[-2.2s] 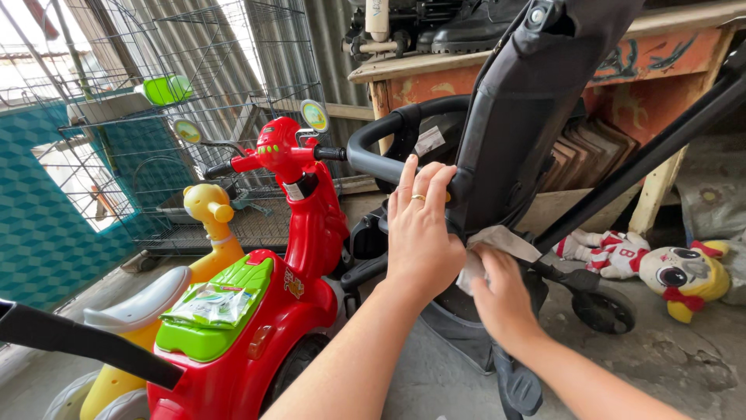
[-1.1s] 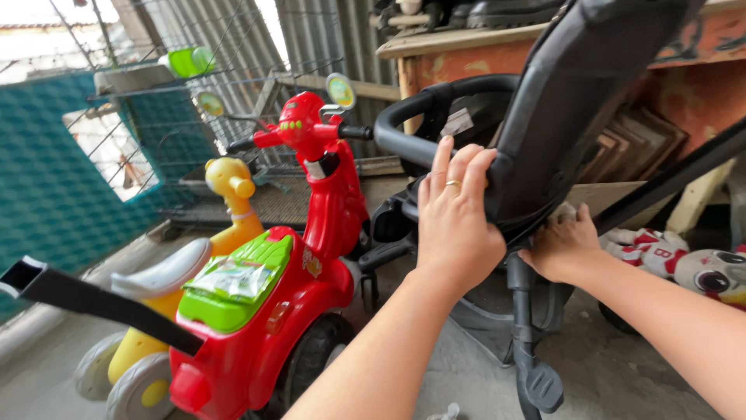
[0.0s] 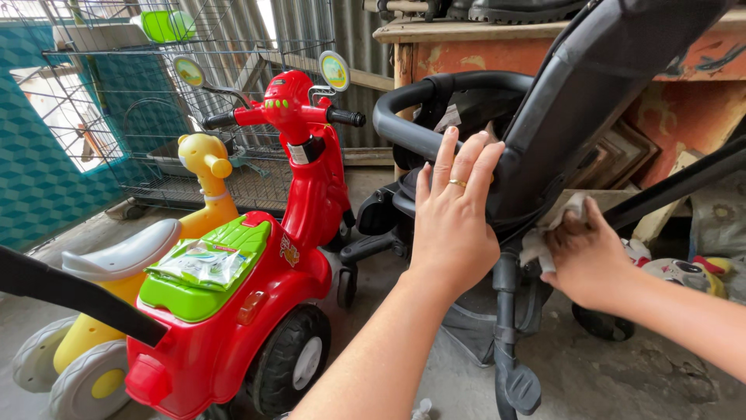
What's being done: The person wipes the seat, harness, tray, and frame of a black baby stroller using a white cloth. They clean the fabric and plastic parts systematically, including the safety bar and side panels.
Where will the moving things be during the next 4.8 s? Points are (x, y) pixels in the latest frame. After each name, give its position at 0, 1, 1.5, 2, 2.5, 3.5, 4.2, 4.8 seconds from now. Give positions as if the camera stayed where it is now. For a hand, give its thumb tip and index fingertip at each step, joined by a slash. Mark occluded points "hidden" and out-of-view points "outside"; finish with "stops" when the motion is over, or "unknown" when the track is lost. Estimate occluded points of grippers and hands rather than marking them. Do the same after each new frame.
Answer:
white cloth: (550, 231) (523, 254) (506, 264) (519, 267) (525, 257) (547, 261) (538, 260) (519, 314)
black baby stroller: (525, 189) (522, 188) (528, 191) (529, 190) (523, 189) (534, 204) (525, 196) (529, 207)
left hand: (475, 218)/(498, 143) (480, 215)/(502, 144) (481, 214)/(499, 142) (484, 214)/(507, 143) (484, 213)/(505, 143) (474, 219)/(497, 149) (470, 210)/(494, 138) (476, 263)/(456, 198)
right hand: (546, 277)/(546, 226) (513, 325)/(513, 262) (485, 304)/(474, 253) (518, 312)/(512, 261) (492, 303)/(490, 276) (572, 288)/(557, 251) (554, 271)/(532, 256) (528, 328)/(526, 317)

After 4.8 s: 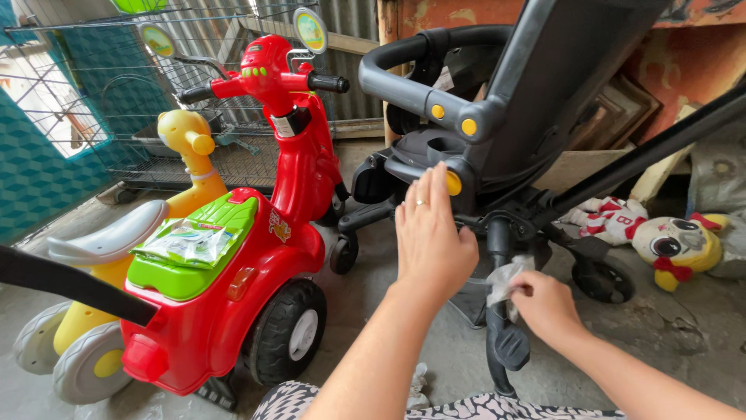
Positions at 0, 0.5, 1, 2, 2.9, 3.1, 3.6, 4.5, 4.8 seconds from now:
white cloth: (508, 280) (598, 213) (606, 174) outside outside outside outside outside outside
black baby stroller: (511, 169) (522, 174) (532, 154) (646, 156) (676, 138) (680, 140) (657, 150) (689, 132) (679, 140)
left hand: (459, 231)/(436, 164) (468, 213)/(444, 161) (473, 205)/(446, 150) (488, 180)/(474, 151) (692, 142)/(683, 97) outside outside outside outside
right hand: (517, 293)/(515, 283) (628, 183)/(623, 168) (607, 181)/(608, 150) outside outside outside outside outside outside

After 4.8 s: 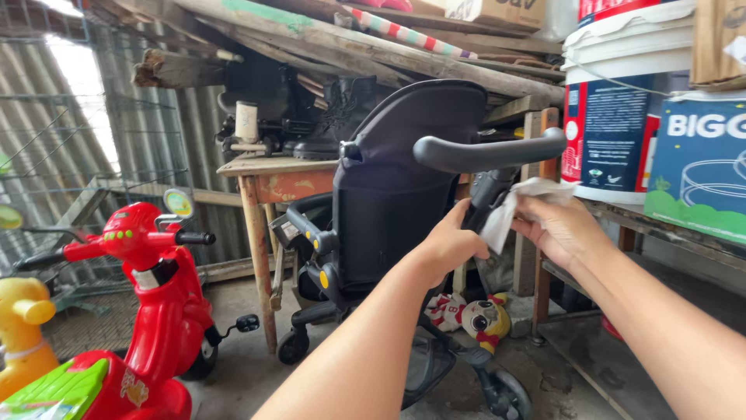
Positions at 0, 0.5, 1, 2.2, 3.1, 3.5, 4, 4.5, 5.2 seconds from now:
white cloth: (519, 205) (515, 219) (506, 205) (474, 254) (469, 217) (472, 211) (455, 236) (457, 220) (487, 193)
black baby stroller: (396, 262) (393, 262) (392, 262) (382, 265) (380, 268) (380, 268) (377, 270) (373, 271) (381, 264)
left hand: (485, 253)/(468, 198) (484, 260)/(468, 199) (467, 264)/(460, 211) (449, 258)/(460, 223) (410, 254)/(418, 232) (402, 244)/(403, 231) (409, 263)/(400, 239) (404, 266)/(395, 242) (398, 265)/(385, 237)
right hand: (521, 194)/(519, 183) (525, 212)/(520, 205) (508, 208)/(509, 193) (471, 243)/(470, 231) (490, 269)/(458, 226) (483, 274)/(450, 229) (477, 300)/(448, 246) (473, 292)/(441, 240) (481, 253)/(476, 194)

